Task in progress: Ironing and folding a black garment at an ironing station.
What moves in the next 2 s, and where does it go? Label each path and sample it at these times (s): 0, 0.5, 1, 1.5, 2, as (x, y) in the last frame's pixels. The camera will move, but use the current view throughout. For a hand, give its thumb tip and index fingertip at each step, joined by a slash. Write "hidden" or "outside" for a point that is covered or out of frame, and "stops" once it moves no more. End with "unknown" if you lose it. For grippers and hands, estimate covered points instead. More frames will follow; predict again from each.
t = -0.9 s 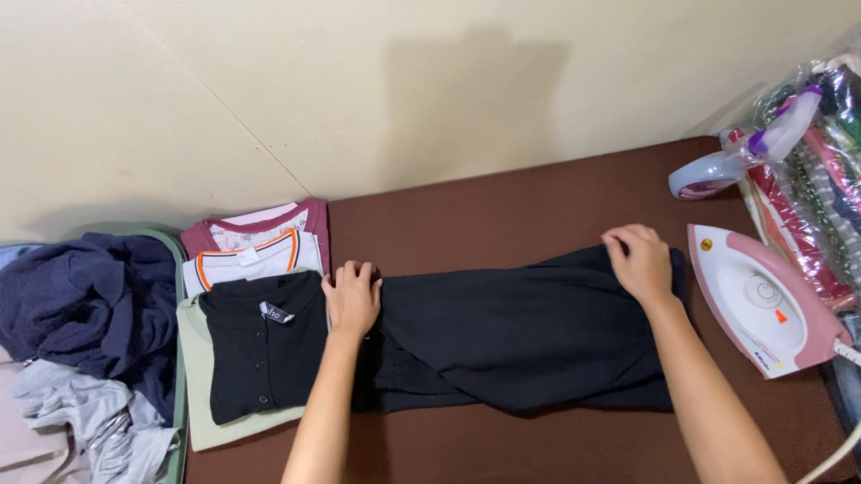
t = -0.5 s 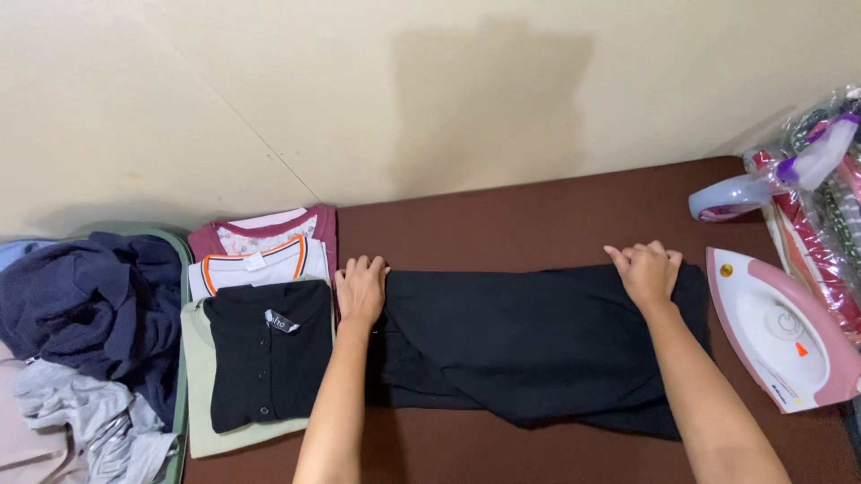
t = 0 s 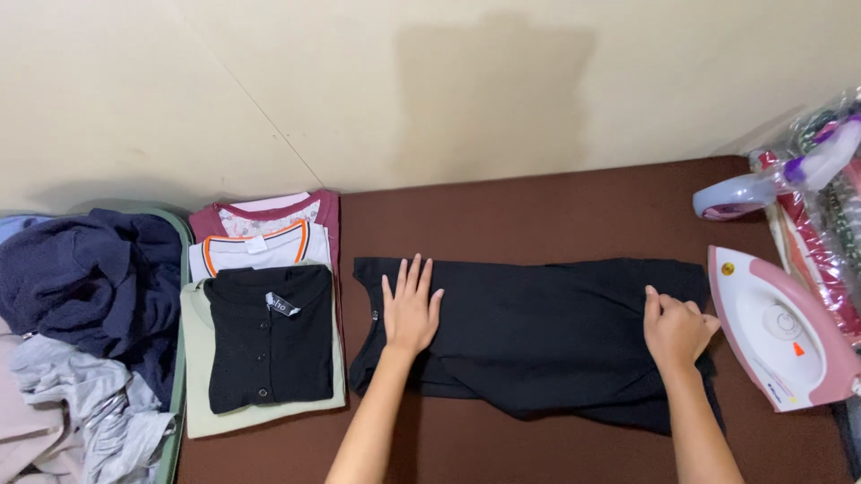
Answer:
left hand: (443, 291)/(427, 261) (454, 336)/(431, 305) (358, 363)/(350, 359) (369, 355)/(363, 360) (416, 315)/(408, 297)
right hand: (654, 290)/(659, 310) (614, 303)/(638, 282) (386, 277)/(387, 263) (382, 272)/(382, 264) (435, 273)/(442, 246)

